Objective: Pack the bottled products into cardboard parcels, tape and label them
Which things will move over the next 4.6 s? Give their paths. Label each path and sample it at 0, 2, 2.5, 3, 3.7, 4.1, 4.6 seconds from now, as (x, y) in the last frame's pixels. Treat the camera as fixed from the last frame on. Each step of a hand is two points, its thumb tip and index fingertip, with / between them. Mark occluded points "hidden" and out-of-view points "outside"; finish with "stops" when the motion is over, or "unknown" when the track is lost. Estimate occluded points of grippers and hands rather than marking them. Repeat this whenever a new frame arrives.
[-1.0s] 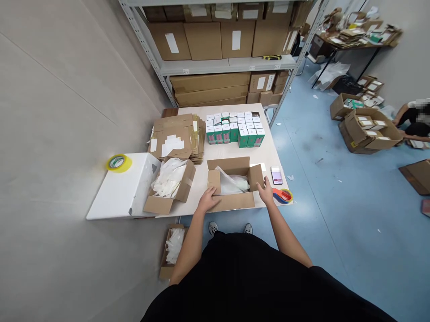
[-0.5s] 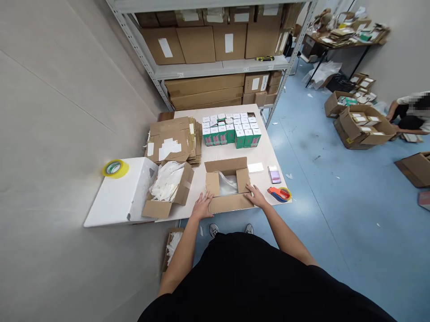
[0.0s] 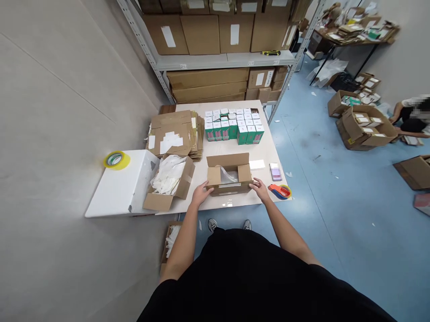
orange and blue tape dispenser: (279, 191) (283, 188) (263, 182) (234, 174) stops
left hand: (212, 189)/(209, 182) (217, 187)/(214, 178) (220, 188)/(217, 178) (222, 189)/(220, 178) (229, 169)/(232, 166) (230, 170)/(230, 171) (228, 166)/(228, 167)
right hand: (251, 184)/(251, 178) (276, 194)/(276, 191) unknown

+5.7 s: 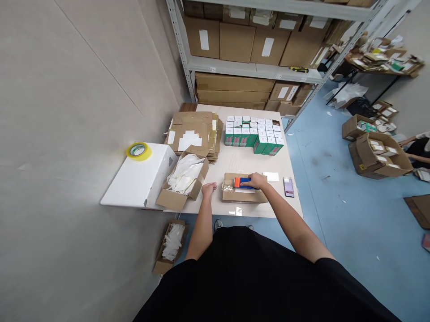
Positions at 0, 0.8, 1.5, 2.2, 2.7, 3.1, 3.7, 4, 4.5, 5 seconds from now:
small cardboard parcel box: (244, 189) (244, 189) (250, 189) (261, 191) (260, 190) (246, 185) (229, 184) (236, 184) (267, 189) (261, 186)
orange and blue tape dispenser: (245, 183) (243, 183) (249, 183) (272, 190) (305, 195) (277, 185) (233, 176) (241, 177) (279, 184) (298, 195)
right hand: (240, 186)/(249, 184) (241, 184)/(248, 182) (246, 183)/(252, 182) (270, 191)/(277, 190) (302, 195)/(311, 197) (277, 184)/(284, 188) (231, 175)/(240, 174) (240, 176)/(248, 178) (279, 184)/(288, 187) (298, 193)/(308, 198)

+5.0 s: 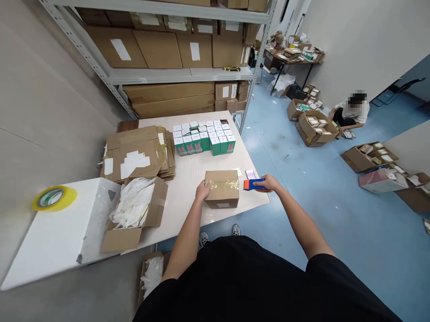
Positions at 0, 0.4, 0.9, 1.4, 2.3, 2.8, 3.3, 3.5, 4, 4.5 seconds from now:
small cardboard parcel box: (222, 188) (204, 190) (202, 196) (221, 196) (216, 195) (200, 194) (196, 194) (195, 195) stops
orange and blue tape dispenser: (255, 185) (216, 185) (192, 192) (213, 192) (254, 194) (213, 190) (186, 189) (194, 187) (230, 178) (221, 186)
left hand: (210, 181)/(209, 181) (182, 184)/(183, 185) (180, 192)/(181, 194) (201, 192)/(201, 194) (197, 192)/(197, 193) (176, 189)/(174, 189) unknown
right hand: (254, 184)/(263, 185) (215, 183)/(225, 185) (188, 193)/(197, 190) (211, 193)/(218, 190) (252, 192)/(260, 194) (211, 189)/(222, 190) (182, 190)/(192, 183) (190, 187)/(200, 183) (227, 178)/(235, 176) (222, 187)/(229, 187)

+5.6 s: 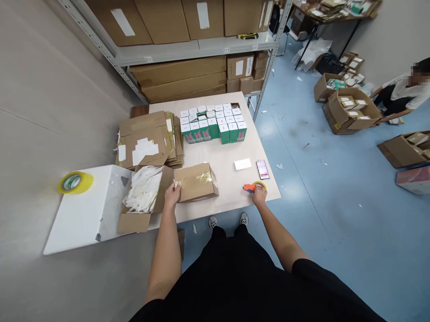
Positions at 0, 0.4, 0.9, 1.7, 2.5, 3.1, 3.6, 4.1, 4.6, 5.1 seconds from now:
small cardboard parcel box: (196, 182) (195, 183) (202, 180) (209, 169) stops
white shipping label: hidden hidden hidden hidden hidden hidden (242, 160) (237, 159) (226, 163) (216, 156)
left hand: (180, 183)/(180, 183) (181, 184)/(182, 183) (187, 182)/(181, 173) (199, 185)/(192, 179) (238, 166)/(235, 162) (238, 166)/(234, 164) (240, 163)/(233, 156) (235, 159)/(235, 160) (221, 160)/(218, 164) (215, 161)/(213, 162)
right hand: (250, 190)/(252, 187) (209, 181)/(211, 174) (215, 168)/(211, 172) (224, 177)/(226, 176) (245, 167)/(245, 162) (243, 172)/(240, 165) (245, 158)/(245, 161) (245, 160)/(243, 153) (238, 161)/(238, 162) (243, 157)/(239, 152)

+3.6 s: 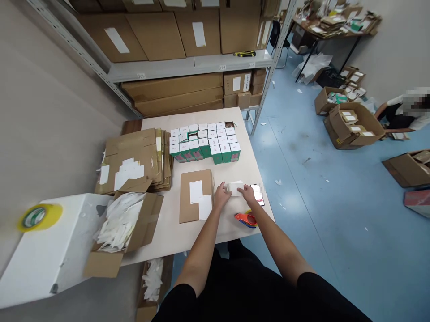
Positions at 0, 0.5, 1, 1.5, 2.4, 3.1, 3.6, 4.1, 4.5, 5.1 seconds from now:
white shipping label: (234, 188) (227, 190) (213, 196) (202, 188) (198, 191) (198, 192) (206, 199) (204, 201) (202, 197) (180, 221)
left hand: (231, 192)/(225, 182) (224, 191)/(225, 192) (208, 195)/(205, 198) (201, 195)/(200, 194) (200, 202)/(198, 200) (199, 203)/(198, 201) (205, 203)/(198, 196) (200, 205)/(205, 204) (204, 208)/(204, 205) (174, 224)/(177, 223)
right hand: (237, 186)/(238, 189) (236, 191)/(234, 182) (228, 192)/(228, 194) (234, 187)/(230, 181) (215, 205)/(215, 204) (214, 204)/(215, 204) (212, 204)/(213, 204) (209, 207)/(211, 207) (209, 208)/(212, 208) (189, 218)/(194, 218)

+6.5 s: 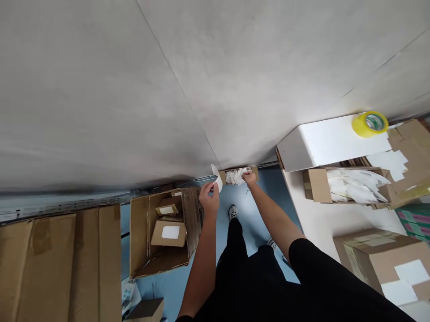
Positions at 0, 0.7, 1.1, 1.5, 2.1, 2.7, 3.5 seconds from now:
white shipping label: (216, 177) (252, 164) (333, 195) outside outside (398, 257) (379, 249)
left hand: (215, 184)/(217, 184) (251, 176)/(252, 175) (336, 216)/(334, 215) (420, 274)/(404, 258) (420, 272)/(401, 256) (384, 252)/(379, 245) (364, 242)/(367, 242)
right hand: (242, 174)/(243, 173) (267, 177)/(262, 179) (343, 215)/(332, 215) outside/(416, 269) outside/(417, 285) (392, 267)/(387, 268) (368, 258)/(376, 264)

